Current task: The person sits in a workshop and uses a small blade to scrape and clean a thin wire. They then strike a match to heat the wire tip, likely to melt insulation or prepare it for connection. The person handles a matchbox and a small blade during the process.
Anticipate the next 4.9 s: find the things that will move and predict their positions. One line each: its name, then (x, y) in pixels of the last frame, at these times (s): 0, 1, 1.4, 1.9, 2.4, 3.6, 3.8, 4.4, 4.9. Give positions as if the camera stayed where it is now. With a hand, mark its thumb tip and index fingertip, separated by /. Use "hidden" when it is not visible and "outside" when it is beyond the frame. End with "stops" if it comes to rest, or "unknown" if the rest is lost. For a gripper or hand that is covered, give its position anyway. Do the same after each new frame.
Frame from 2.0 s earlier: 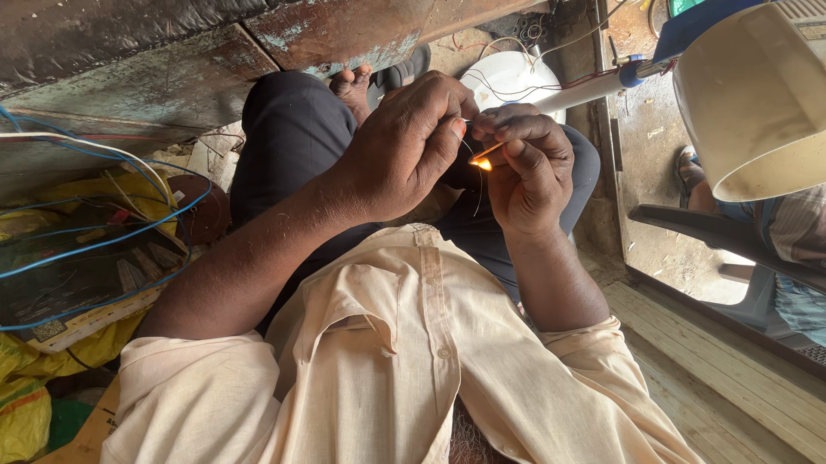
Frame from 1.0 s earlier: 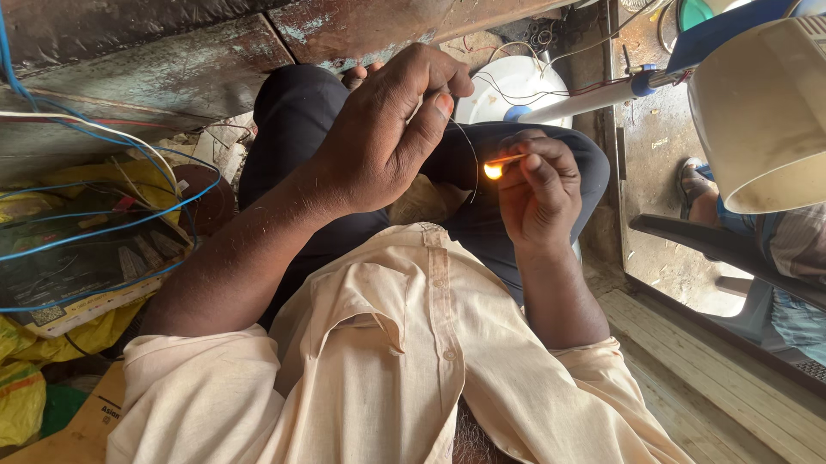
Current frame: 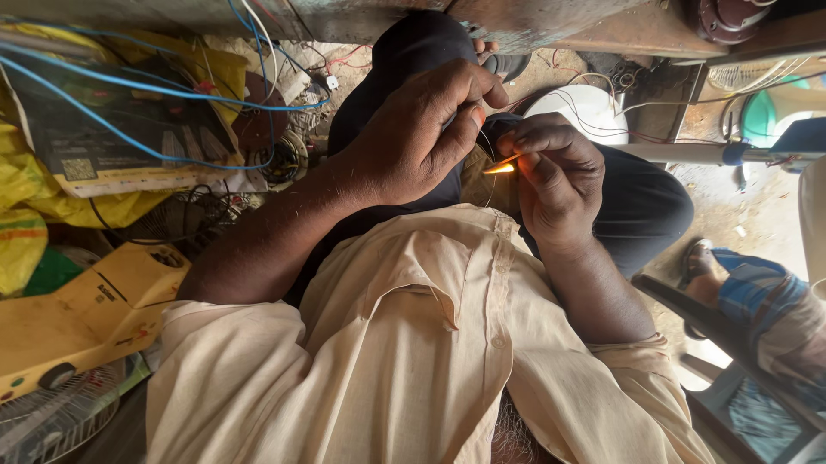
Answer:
thin wire: (490, 147) (486, 150) (476, 132) (486, 138) (492, 158) (495, 176) (495, 175) (473, 152) (485, 153)
wooden matchstick: (508, 160) (512, 177) (521, 181) (505, 179) (578, 146) (545, 179) (521, 180) hidden hidden
left hand: (486, 111)/(490, 105) (476, 110)/(481, 104) (455, 89)/(471, 81) (467, 99)/(481, 91) (488, 141)/(480, 139) (491, 162)/(490, 159) (483, 162)/(484, 156) (458, 144)/(460, 144) (458, 148)/(456, 146)
right hand: (527, 157)/(524, 151) (530, 183)/(535, 174) (538, 193)/(545, 183) (521, 191)/(524, 184) (594, 159)/(603, 154) (560, 182)/(594, 163) (536, 186)/(565, 164) outside unknown

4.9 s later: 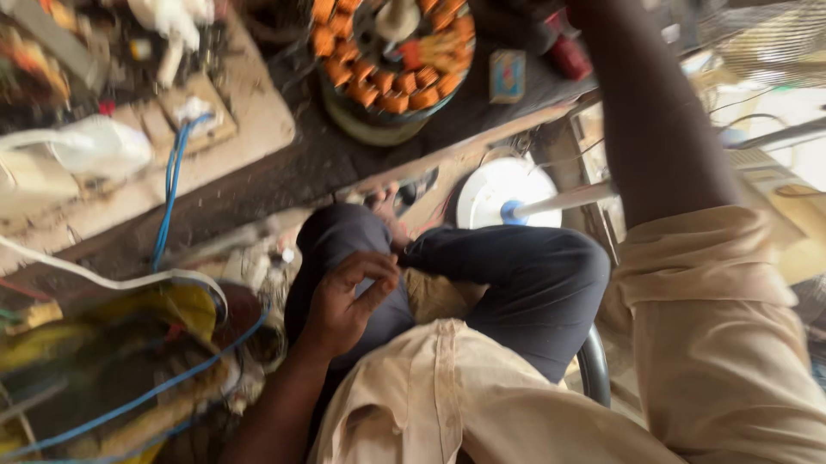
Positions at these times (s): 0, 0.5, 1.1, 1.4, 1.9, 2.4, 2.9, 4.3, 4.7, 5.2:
thin wire: (421, 278) (431, 282) (498, 283) (505, 283) (514, 299) (512, 295) (510, 296) (522, 295) (521, 294) (532, 293)
small flat metal blade: hidden hidden (490, 306) (497, 310) (618, 387) (502, 320) (538, 364) (529, 287) (534, 286) (616, 297)
left hand: (398, 278)/(396, 277) (421, 271)/(420, 270) (489, 276)/(489, 277) (496, 274)/(495, 277) (503, 280)/(496, 281) (512, 287)/(503, 291) (501, 281)/(491, 285) (527, 298)/(523, 288) (522, 298)/(516, 288) (507, 282)/(497, 282)

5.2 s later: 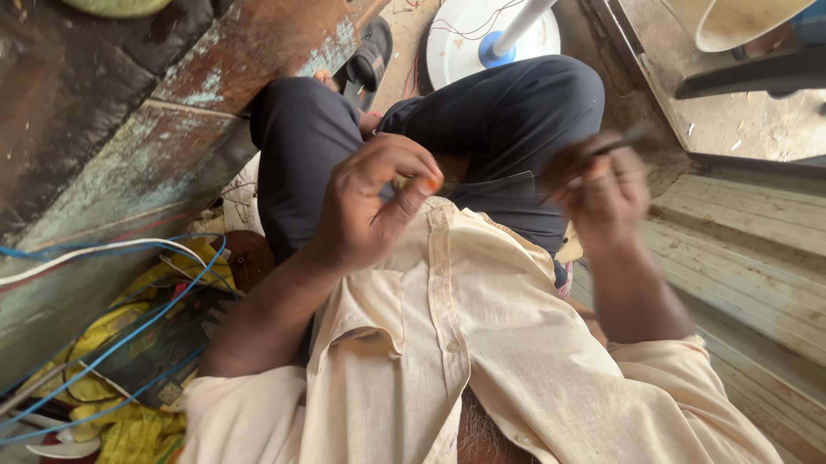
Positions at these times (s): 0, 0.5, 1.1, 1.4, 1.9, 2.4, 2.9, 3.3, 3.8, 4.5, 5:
thin wire: (471, 183) (479, 196) (469, 205) (481, 222) (487, 212) (474, 190) (454, 174) (463, 170) (465, 163) (454, 172) hidden
small flat metal blade: (607, 148) (475, 227) (512, 257) (584, 234) (489, 250) (596, 207) (470, 197) (467, 193) (483, 200) (466, 187) (534, 134)
left hand: (435, 181)/(426, 184) (481, 201)/(464, 209) (460, 189)/(451, 197) (465, 212)/(452, 219) (477, 215)/(464, 219) (426, 169)/(430, 173) (428, 152)/(436, 157) (448, 172)/(451, 177) (438, 162)/(444, 169) (439, 174)/(445, 179) (448, 195)/(437, 187)
right hand: (585, 169)/(569, 167) (485, 181)/(492, 185) (508, 237)/(537, 221) (544, 240)/(590, 204) (471, 244)/(512, 215) (550, 221)/(568, 189) (480, 226)/(467, 177) (478, 217)/(471, 180) (493, 218)/(484, 170) (476, 206)/(468, 181) (546, 151)/(536, 141)

